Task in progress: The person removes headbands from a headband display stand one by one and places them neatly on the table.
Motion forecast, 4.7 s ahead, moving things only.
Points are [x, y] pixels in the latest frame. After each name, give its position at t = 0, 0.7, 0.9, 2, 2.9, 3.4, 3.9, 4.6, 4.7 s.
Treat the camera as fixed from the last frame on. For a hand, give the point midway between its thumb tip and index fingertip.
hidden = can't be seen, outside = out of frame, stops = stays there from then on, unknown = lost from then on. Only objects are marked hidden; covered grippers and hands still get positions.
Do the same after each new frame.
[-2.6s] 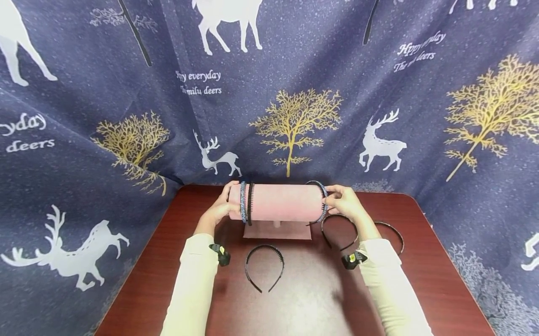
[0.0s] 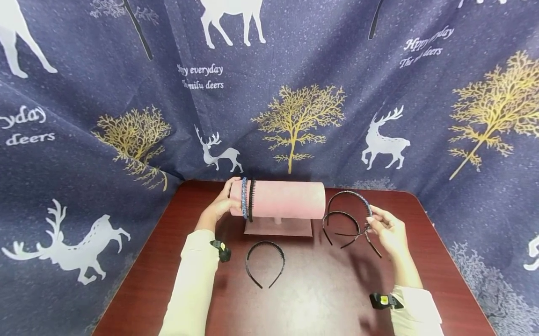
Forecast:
thin dark headband with blue beads: [360, 197] [359, 211] [359, 213] [320, 232] [311, 242] [306, 240] stops
right hand: [372, 215] [369, 232] [366, 235] [334, 249] [325, 254] [324, 256] [322, 256] [321, 252] [321, 251]

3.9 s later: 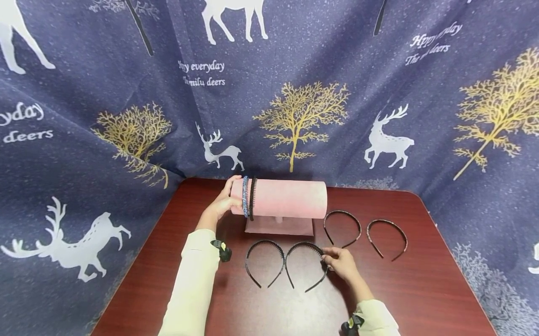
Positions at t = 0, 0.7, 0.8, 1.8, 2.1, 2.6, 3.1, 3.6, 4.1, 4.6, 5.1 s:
thin dark headband with blue beads: [307, 244] [289, 254] stops
right hand: [322, 256] [322, 252] [322, 250] [304, 223] [296, 213] [282, 194] [273, 184] [259, 182] [256, 182] [251, 187] [250, 189]

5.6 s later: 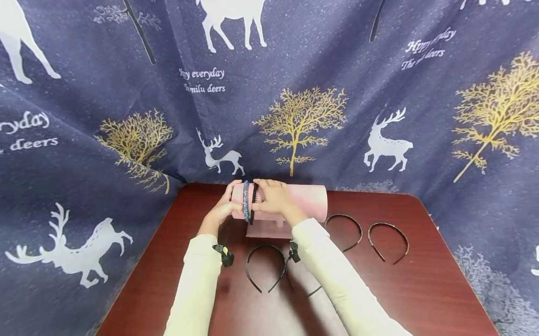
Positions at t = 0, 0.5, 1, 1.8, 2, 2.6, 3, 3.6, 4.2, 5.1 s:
wide black toothed headband: [254, 196] [257, 195] [260, 196] [265, 195] [265, 195] [264, 194] [262, 195] [260, 194] [263, 194] [271, 194]
right hand: [251, 193] [253, 192] [256, 193] [260, 192] [261, 192] [260, 186] [258, 188] [258, 190] [260, 190] [266, 191]

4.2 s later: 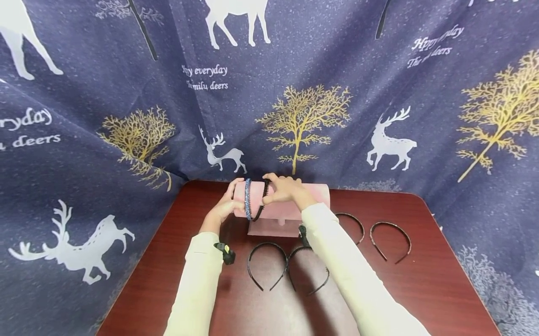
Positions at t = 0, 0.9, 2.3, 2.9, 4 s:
wide black toothed headband: [265, 192] [273, 192] [288, 193] [299, 193] [307, 193]
right hand: [262, 189] [269, 189] [285, 189] [295, 189] [303, 189]

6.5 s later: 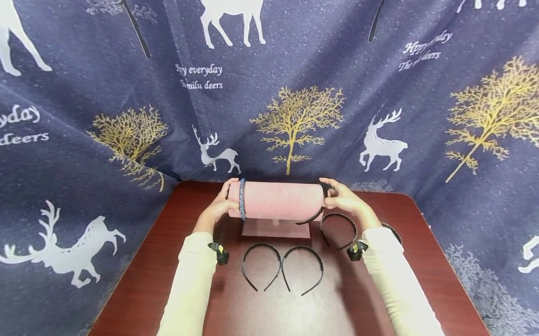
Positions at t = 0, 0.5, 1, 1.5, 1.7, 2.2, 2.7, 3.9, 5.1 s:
wide black toothed headband: [325, 193] [333, 196] [340, 192] [348, 193] [350, 195] [352, 203] [351, 211] [353, 241] [349, 254]
right hand: [322, 191] [331, 195] [341, 200] [352, 204] [354, 207] [359, 216] [363, 226] [369, 256] [366, 268]

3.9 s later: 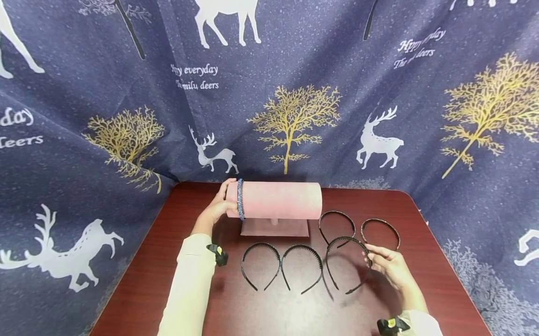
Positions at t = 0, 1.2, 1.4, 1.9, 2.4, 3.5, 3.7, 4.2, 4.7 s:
wide black toothed headband: [351, 239] [348, 252] [346, 250] [343, 251] [343, 251] [338, 251] stops
right hand: [367, 253] [365, 265] [362, 263] [360, 262] [360, 264] [338, 240] [330, 231] [315, 213] [298, 198]

